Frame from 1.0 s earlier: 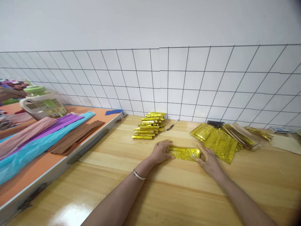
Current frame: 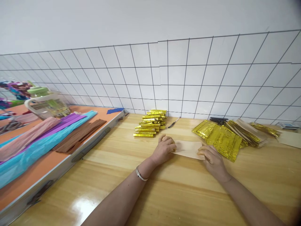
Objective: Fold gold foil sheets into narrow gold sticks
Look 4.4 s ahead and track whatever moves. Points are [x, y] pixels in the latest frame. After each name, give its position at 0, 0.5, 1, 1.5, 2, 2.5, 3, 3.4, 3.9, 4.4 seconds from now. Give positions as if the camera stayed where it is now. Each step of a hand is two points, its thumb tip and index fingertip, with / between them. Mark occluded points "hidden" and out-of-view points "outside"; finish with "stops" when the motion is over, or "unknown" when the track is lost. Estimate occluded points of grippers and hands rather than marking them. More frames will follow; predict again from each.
gold foil sheet with tan backing: [189, 149] [186, 153] [186, 150] [185, 150] [186, 149] [186, 150] [185, 154] [184, 156] [180, 164] [179, 154]
left hand: [172, 151]/[175, 151] [174, 160]/[175, 159] [173, 150]/[171, 155] [173, 151]/[170, 152] [186, 175]/[187, 157] [183, 178]/[182, 158] [177, 158]/[176, 149] [177, 156]/[177, 148] [179, 166]/[180, 165] [173, 159]/[176, 158]
right hand: [204, 157]/[199, 155] [197, 166]/[194, 164] [196, 155]/[198, 159] [197, 155]/[198, 157] [198, 155]/[198, 156] [187, 177]/[188, 160] [181, 203]/[183, 208] [198, 158]/[188, 153] [187, 173]/[181, 171] [191, 162]/[187, 160]

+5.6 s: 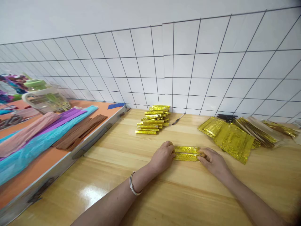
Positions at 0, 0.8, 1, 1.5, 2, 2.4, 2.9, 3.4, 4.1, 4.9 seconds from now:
gold foil sheet with tan backing: [186, 154] [187, 153] [186, 153] [186, 154] [183, 155] [181, 152] [180, 154] [179, 154] [177, 153] [176, 154]
left hand: [174, 153]/[174, 155] [180, 159]/[184, 155] [180, 160]/[184, 155] [184, 173]/[184, 155] [176, 180]/[178, 157] [175, 178]/[178, 156] [176, 182]/[178, 160] [180, 185]/[181, 164] [178, 183]/[180, 161] [175, 177]/[180, 157]
right hand: [201, 157]/[198, 153] [201, 154]/[200, 154] [203, 153]/[201, 153] [188, 178]/[185, 158] unknown

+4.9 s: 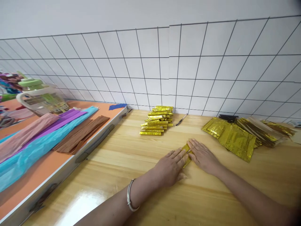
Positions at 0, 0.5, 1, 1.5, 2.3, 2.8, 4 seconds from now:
gold foil sheet with tan backing: [185, 154] [186, 154] [186, 154] [187, 153] [189, 155] [190, 159] [189, 155]
left hand: [187, 178]/[189, 157] [190, 181]/[190, 158] [189, 181]/[191, 158] [190, 180]/[191, 160] [190, 186]/[192, 162] [186, 215]/[190, 182] [196, 193]/[195, 165]

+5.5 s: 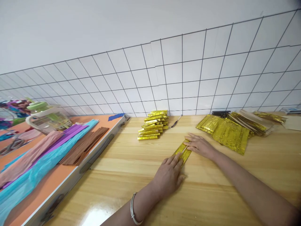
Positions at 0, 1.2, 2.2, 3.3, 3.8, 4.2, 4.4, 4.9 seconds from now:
right hand: [189, 148]/[184, 143] [187, 147]/[183, 147] [186, 147]/[184, 147] [192, 169]/[186, 153] [190, 153]/[186, 140] [186, 156]/[181, 144] [186, 155]/[181, 144] [188, 152]/[181, 143]

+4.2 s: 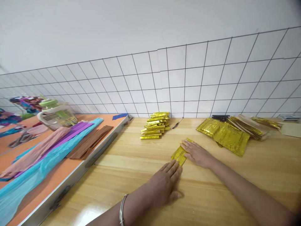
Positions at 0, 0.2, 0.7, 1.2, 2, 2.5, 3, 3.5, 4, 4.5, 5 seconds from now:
left hand: [181, 197]/[183, 168] [179, 188]/[184, 167] [188, 181]/[186, 159] [196, 181]/[188, 159] [192, 186]/[190, 163] [189, 172]/[192, 159] [190, 174]/[191, 159] [183, 154]/[186, 143] [179, 159]/[185, 139] [179, 160]/[183, 145] [179, 167]/[184, 153]

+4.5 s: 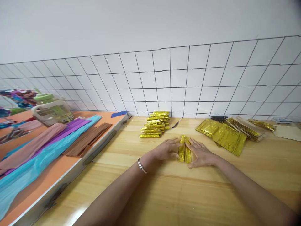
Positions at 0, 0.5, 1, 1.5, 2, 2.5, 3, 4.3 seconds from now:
left hand: [179, 159]/[183, 144] [180, 166]/[185, 152] [180, 166]/[185, 152] [181, 161]/[184, 160] [182, 158]/[182, 158] [182, 157]/[181, 157] [182, 155]/[179, 158] [185, 162]/[186, 162]

